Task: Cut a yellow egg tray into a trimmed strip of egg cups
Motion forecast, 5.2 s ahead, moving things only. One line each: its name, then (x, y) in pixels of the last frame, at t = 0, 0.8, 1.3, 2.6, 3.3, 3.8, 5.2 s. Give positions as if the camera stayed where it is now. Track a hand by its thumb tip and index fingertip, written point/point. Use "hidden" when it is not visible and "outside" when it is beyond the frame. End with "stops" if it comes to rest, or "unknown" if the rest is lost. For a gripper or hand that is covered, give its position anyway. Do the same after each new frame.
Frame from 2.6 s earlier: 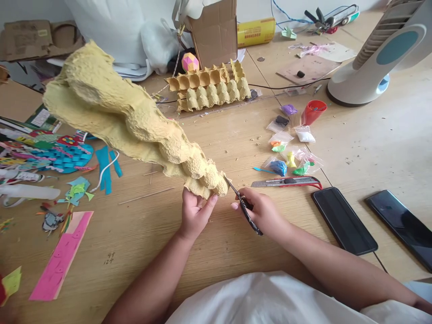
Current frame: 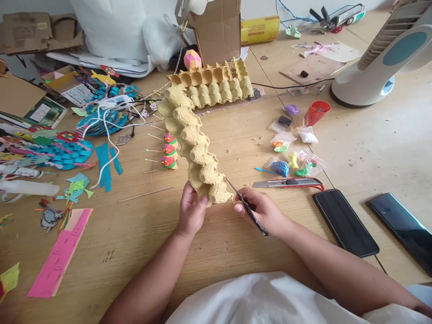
yellow egg tray strip: (194, 146) (198, 148) (197, 148) (194, 148) (195, 152) (197, 152) (203, 152)
left hand: (207, 196)/(201, 175) (214, 202)/(208, 177) (216, 202)/(208, 177) (210, 194)/(204, 175) (201, 190)/(201, 172) stops
right hand: (232, 208)/(240, 207) (233, 208)/(237, 201) (233, 206)/(239, 201) (233, 204)/(240, 201) (234, 207)/(239, 199) (234, 208)/(237, 200) (234, 206)/(239, 196)

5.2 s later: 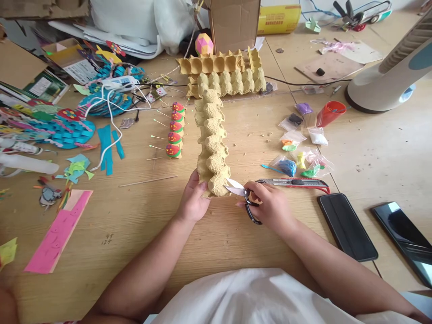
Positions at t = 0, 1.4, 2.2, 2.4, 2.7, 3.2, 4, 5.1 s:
yellow egg tray strip: (212, 143) (221, 148) (225, 152) (224, 152) (224, 153) (223, 154) (222, 150) (230, 152)
black-handled scissors: (246, 196) (250, 190) (246, 185) (246, 185) (247, 185) (247, 185) (252, 182) (249, 189)
left hand: (206, 180)/(209, 165) (209, 183)/(212, 167) (210, 184)/(215, 170) (209, 185)/(212, 170) (208, 183)/(213, 170) (207, 183)/(212, 169) (207, 181)/(211, 168) (216, 190)/(219, 175)
right hand: (239, 200)/(244, 191) (240, 196)/(246, 184) (247, 193)/(245, 177) (248, 192)/(246, 176) (249, 192)/(246, 176) (249, 191)/(246, 176) (249, 191)/(249, 179) (246, 195)/(248, 184)

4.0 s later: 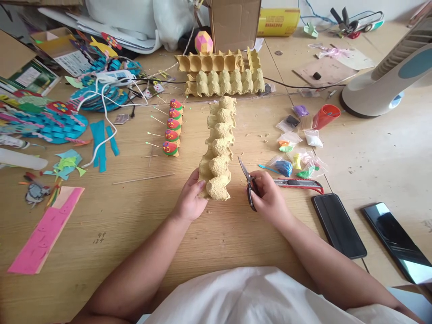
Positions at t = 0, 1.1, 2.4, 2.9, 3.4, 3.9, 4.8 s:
yellow egg tray strip: (220, 148) (229, 151) (220, 143) (225, 146) (241, 150) stops
black-handled scissors: (249, 182) (246, 188) (258, 182) (255, 190) (266, 181) stops
left hand: (204, 179)/(209, 167) (214, 189)/(217, 174) (213, 186)/(215, 170) (211, 185)/(214, 171) (227, 198)/(228, 181) stops
right hand: (246, 191)/(247, 179) (243, 194)/(246, 183) (249, 183)/(253, 181) (244, 192)/(251, 182) (250, 185)/(258, 174) stops

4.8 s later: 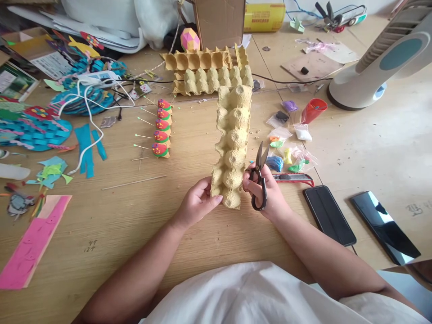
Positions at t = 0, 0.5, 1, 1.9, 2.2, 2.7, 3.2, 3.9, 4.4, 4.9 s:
yellow egg tray strip: (232, 147) (236, 148) (206, 134) (214, 149) (213, 152) (211, 153) (210, 150) (208, 145) (202, 143) (201, 130)
black-handled scissors: (259, 176) (260, 176) (248, 184) (234, 184) (234, 184) (236, 181) (235, 179) (244, 184) stops
left hand: (222, 197)/(222, 180) (222, 198)/(223, 180) (209, 187)/(209, 170) (196, 182)/(202, 167) (194, 181)/(200, 166) (192, 181)/(199, 164) (191, 178)/(200, 163) (198, 183)/(200, 167) (202, 184)/(202, 166) (211, 192)/(208, 170)
right hand: (243, 182)/(251, 169) (244, 184)/(250, 170) (234, 189)/(241, 177) (236, 190)/(232, 175) (237, 189)/(231, 174) (239, 186)/(233, 173) (240, 187)/(234, 174) (237, 189)/(238, 178) (238, 185)/(234, 177) (235, 189)/(238, 176)

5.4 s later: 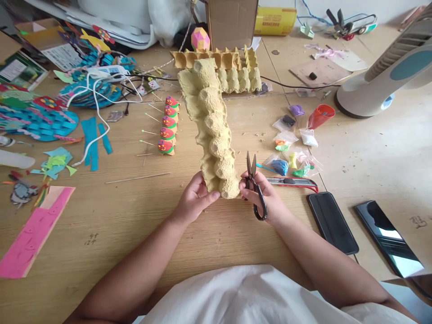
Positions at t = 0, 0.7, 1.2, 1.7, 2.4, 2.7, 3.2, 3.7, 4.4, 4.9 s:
yellow egg tray strip: (210, 129) (213, 155) (204, 148) (206, 144) (202, 144) (202, 143) (201, 144) (202, 148) stops
black-handled scissors: (254, 184) (246, 197) (246, 198) (242, 198) (240, 198) (239, 198) (239, 197) (238, 196) (241, 198) (244, 194)
left hand: (218, 194)/(215, 172) (209, 180)/(210, 165) (206, 181)/(201, 163) (207, 184)/(202, 165) (207, 184)/(200, 165) (206, 183)/(200, 164) (206, 181)/(200, 163) (205, 178)/(200, 162) (206, 178)/(203, 162) (194, 175)/(202, 164)
right hand: (240, 191)/(244, 178) (235, 205)/(236, 189) (233, 201)/(234, 198) (230, 201)/(232, 200) (227, 203)/(232, 200) (227, 204)/(231, 199) (227, 202)/(232, 199) (226, 200)/(231, 198) (228, 203)/(234, 201) (233, 195)/(235, 197)

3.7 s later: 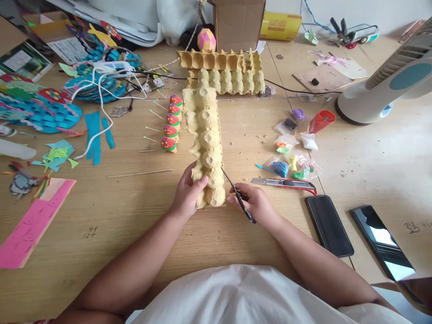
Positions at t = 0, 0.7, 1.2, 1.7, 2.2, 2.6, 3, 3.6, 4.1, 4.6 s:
yellow egg tray strip: (205, 147) (207, 150) (206, 149) (210, 166) (211, 185) (215, 187) (214, 188) (215, 192) stops
black-handled scissors: (238, 195) (241, 197) (244, 193) (248, 201) (250, 211) (248, 213) (248, 214) (247, 217) stops
left hand: (207, 176)/(202, 160) (208, 176)/(205, 161) (197, 172)/(205, 162) (184, 168)/(208, 165) (193, 175)/(209, 174) (199, 179)/(214, 176) (202, 183)/(218, 180) (203, 186)/(217, 184) (203, 184)/(218, 183) (201, 182)/(215, 182)
right hand: (227, 199)/(231, 197) (229, 202)/(234, 200) (234, 194)/(235, 196) (239, 206)/(243, 206) (239, 218)/(246, 215) (239, 220)/(242, 216) (239, 221)/(243, 217) (238, 224)/(247, 221) stops

